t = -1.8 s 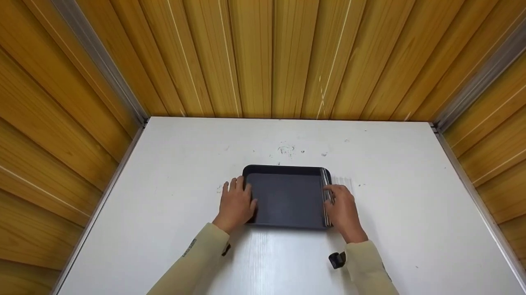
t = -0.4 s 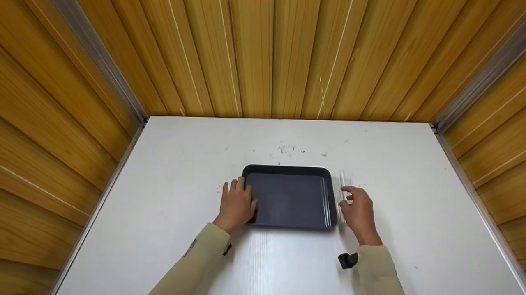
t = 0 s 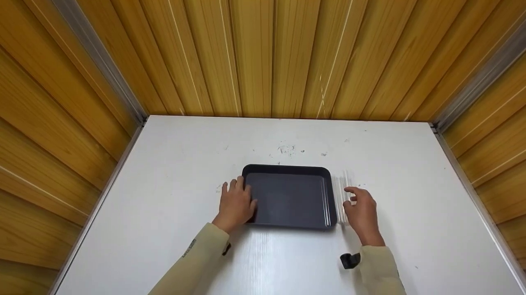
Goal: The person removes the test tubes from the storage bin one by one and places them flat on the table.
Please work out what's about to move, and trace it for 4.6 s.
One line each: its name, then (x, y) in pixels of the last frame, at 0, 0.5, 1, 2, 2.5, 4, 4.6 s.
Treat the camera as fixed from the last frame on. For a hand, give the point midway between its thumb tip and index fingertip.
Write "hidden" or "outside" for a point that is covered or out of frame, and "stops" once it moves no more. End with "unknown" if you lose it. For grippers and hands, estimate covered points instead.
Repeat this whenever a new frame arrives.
clear glass test tube: (348, 197) (354, 197) (358, 200) (359, 200) (359, 201) hidden (359, 202)
right hand: (351, 197) (356, 199) (360, 202) (362, 204) (361, 203) (338, 193) (325, 195)

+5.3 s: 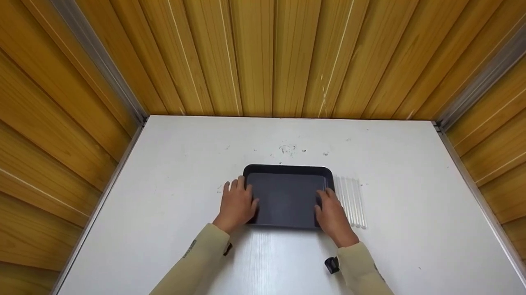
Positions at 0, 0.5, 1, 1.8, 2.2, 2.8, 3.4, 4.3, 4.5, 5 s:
clear glass test tube: (324, 199) (319, 199) (316, 199) (324, 196) (331, 195) (341, 196) (359, 197) (367, 203) stops
right hand: (321, 200) (318, 205) (318, 204) (327, 198) (333, 197) (345, 196) (362, 196) (372, 202) stops

